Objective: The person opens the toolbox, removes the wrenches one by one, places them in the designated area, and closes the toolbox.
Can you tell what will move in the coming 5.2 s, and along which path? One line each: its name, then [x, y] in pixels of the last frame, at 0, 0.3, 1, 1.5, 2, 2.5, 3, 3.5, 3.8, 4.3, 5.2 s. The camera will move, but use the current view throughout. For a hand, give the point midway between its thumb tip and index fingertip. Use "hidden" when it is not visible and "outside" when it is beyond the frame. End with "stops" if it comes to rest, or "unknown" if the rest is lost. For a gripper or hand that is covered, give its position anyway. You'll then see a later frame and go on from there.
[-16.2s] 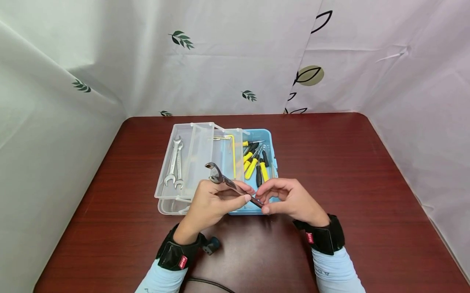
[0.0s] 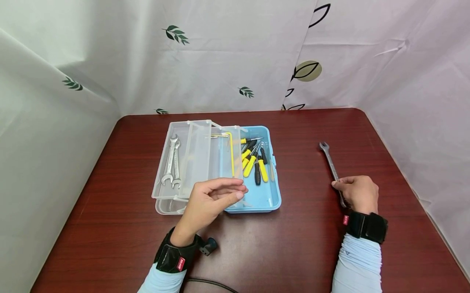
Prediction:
right hand: [340, 186] [340, 186] [341, 186] [343, 186] [342, 186] [342, 186] [341, 186] [341, 187] [341, 185] [333, 176] [322, 174]

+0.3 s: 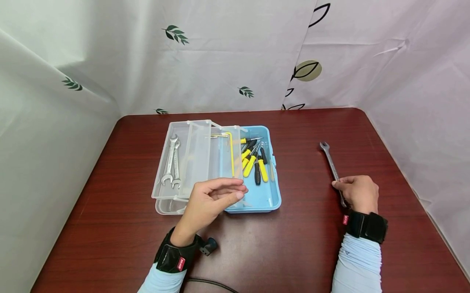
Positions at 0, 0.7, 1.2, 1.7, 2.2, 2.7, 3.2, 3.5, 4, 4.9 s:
right hand: [340, 186] [341, 186] [343, 185] [342, 186] [342, 186] [342, 186] [341, 186] [341, 185] [333, 176] [322, 173]

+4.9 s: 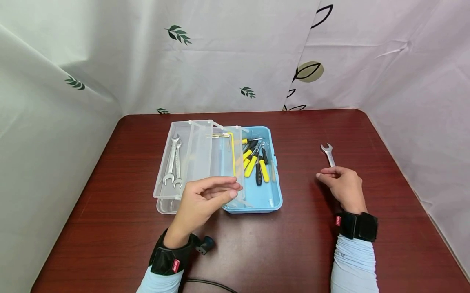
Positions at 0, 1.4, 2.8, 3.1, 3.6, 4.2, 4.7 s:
left hand: [236, 190] [219, 180] [206, 174] [204, 173] [201, 171] [197, 169] [195, 168]

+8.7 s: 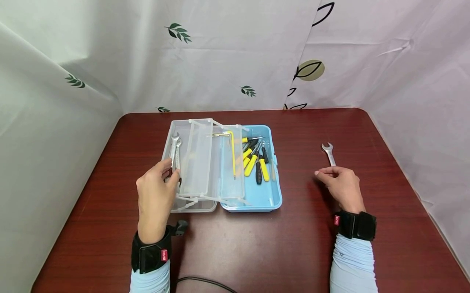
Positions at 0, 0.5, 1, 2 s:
medium silver open-end wrench: [173, 157] [174, 157] [178, 164] [183, 155]

